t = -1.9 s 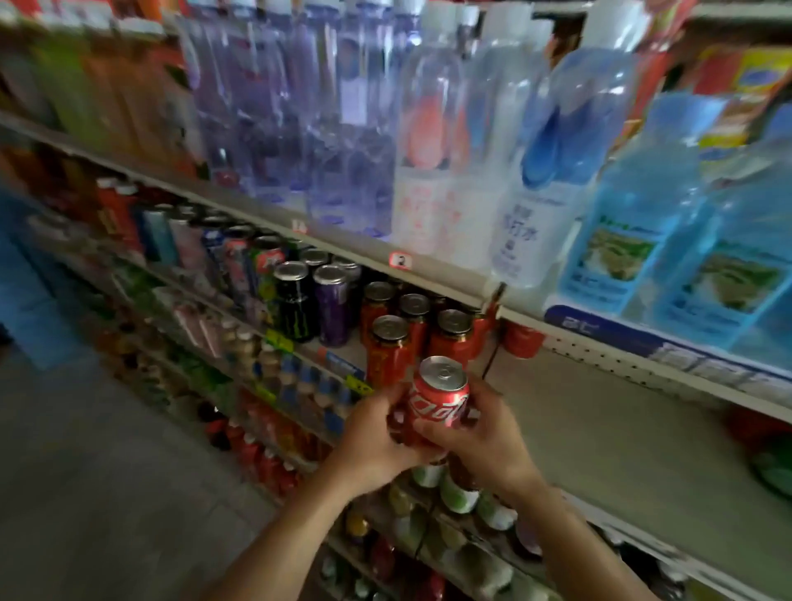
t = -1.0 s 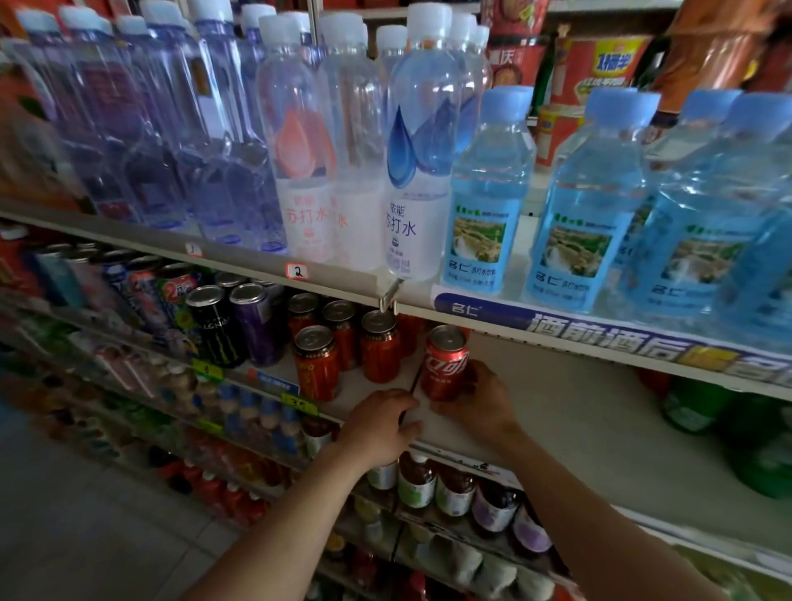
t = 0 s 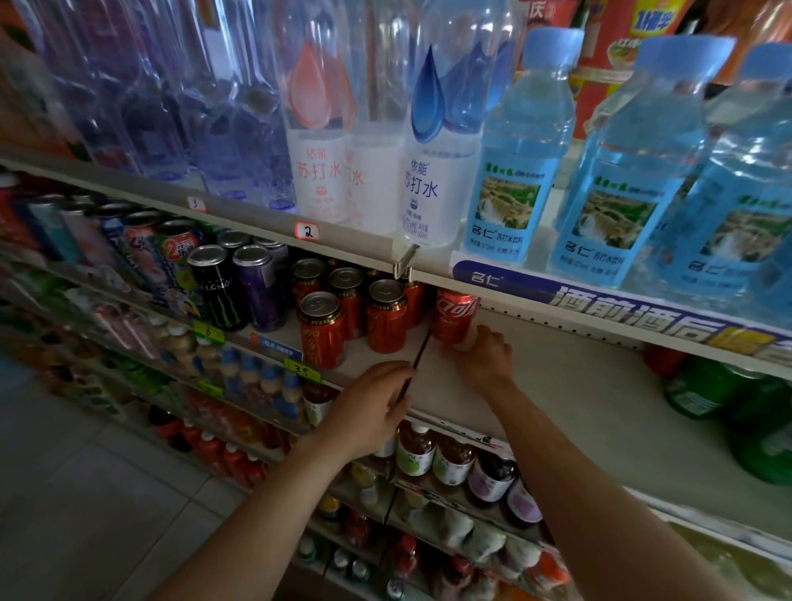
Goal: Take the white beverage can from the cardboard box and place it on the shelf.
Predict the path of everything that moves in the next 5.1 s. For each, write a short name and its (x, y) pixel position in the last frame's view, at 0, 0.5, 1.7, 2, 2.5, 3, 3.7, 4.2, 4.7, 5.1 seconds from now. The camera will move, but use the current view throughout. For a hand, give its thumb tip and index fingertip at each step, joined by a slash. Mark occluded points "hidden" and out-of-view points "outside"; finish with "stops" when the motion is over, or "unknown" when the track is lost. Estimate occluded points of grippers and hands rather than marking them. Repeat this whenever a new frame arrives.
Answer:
red Coca-Cola can: hidden hidden outside (223, 580) (365, 355) (450, 348) (450, 337) (452, 325) stops
left hand: (412, 396)/(418, 368) outside outside outside/(232, 561) (383, 392)/(362, 335) (443, 392)/(437, 351) (425, 389)/(422, 362) (387, 382)/(392, 367) outside outside
right hand: (440, 343)/(468, 334) outside/(268, 599) outside (218, 584)/(215, 555) (340, 392)/(366, 344) (437, 379)/(450, 344) (438, 371)/(453, 353) (447, 369)/(473, 343) outside outside

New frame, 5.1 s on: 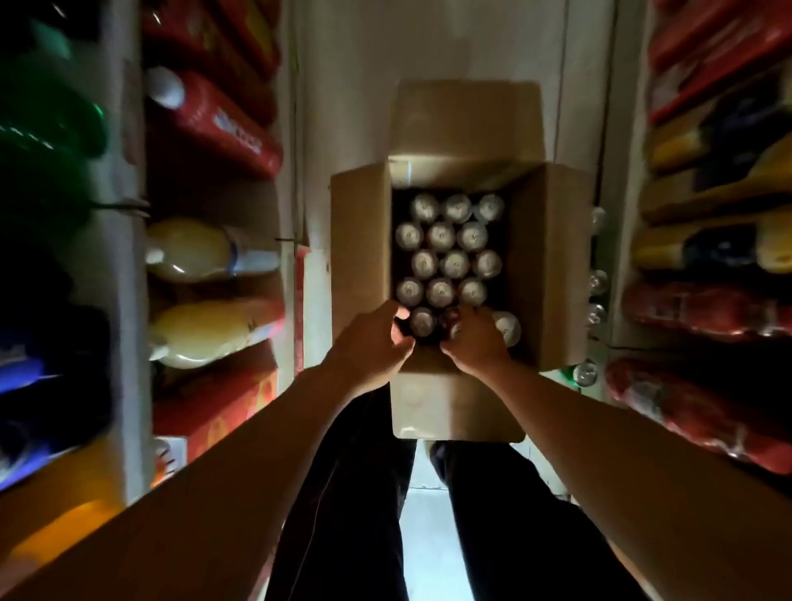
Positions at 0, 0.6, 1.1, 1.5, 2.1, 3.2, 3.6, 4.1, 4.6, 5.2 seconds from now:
red Coca-Cola can: (455, 325) (593, 353) hidden hidden hidden hidden hidden hidden hidden hidden
white and orange can: (506, 328) (506, 328) (506, 328) (506, 328) (506, 328) (506, 328) (506, 328) (506, 328) (506, 328) (488, 323)
left hand: (413, 339)/(411, 318) (561, 435)/(574, 277) unknown
right hand: (433, 344)/(453, 321) (617, 348)/(595, 306) unknown

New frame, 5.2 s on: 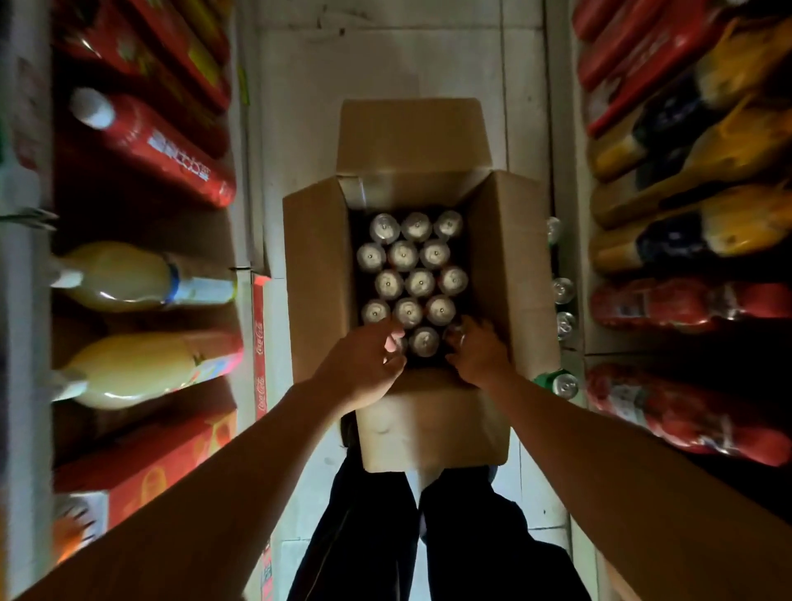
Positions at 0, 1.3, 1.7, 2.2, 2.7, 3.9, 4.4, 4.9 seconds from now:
white and orange can: hidden hidden hidden hidden hidden hidden (515, 356) (451, 335)

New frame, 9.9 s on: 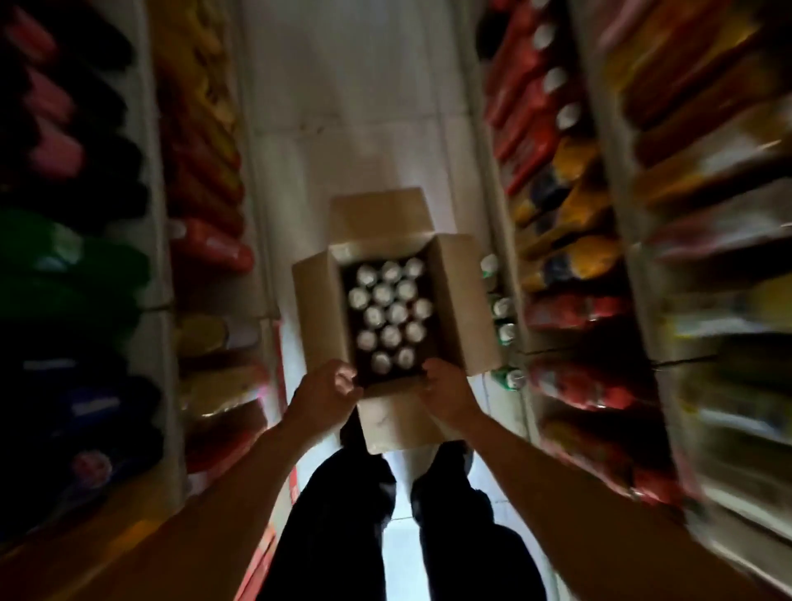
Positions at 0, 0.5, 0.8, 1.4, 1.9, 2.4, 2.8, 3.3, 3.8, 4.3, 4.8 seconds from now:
left hand: (367, 392)/(355, 384) (358, 357)/(355, 349) (361, 367)/(356, 355) outside unknown
right hand: (415, 394)/(420, 383) (385, 359)/(395, 345) (388, 355)/(399, 352) unknown

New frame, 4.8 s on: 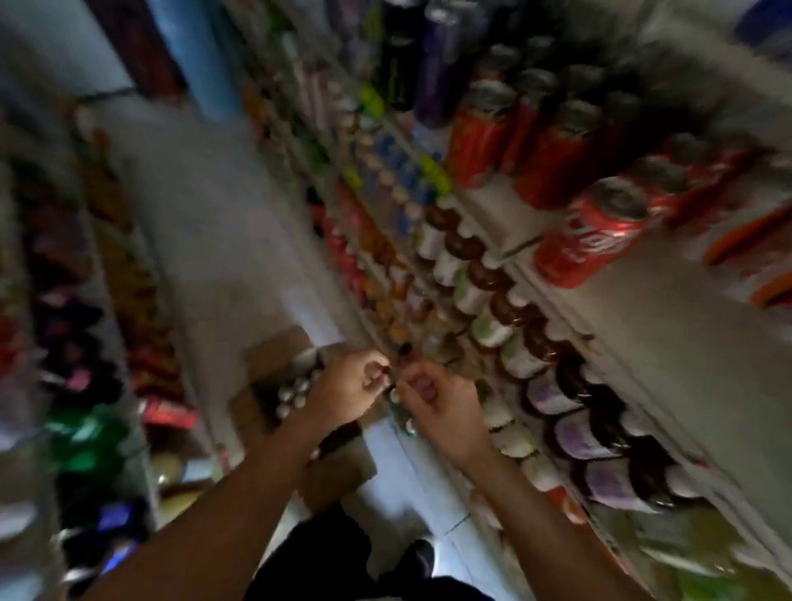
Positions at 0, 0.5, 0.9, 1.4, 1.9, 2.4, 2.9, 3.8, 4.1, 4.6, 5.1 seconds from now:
white and orange can: (308, 451) (308, 451) (305, 451) (295, 445) (319, 316) (672, 372) outside outside outside outside outside
left hand: (389, 378)/(389, 368) (286, 446)/(285, 449) (286, 453)/(287, 451) (302, 457)/(285, 436) (315, 365)/(321, 331) (661, 443)/(679, 346) (763, 471)/(791, 384) (704, 420)/(719, 374) stops
right hand: (405, 378)/(407, 385) (317, 450)/(321, 445) (299, 455)/(301, 452) (294, 439)/(295, 441) (311, 353)/(315, 312) (620, 392)/(705, 359) (753, 430)/(784, 432) outside outside outside outside

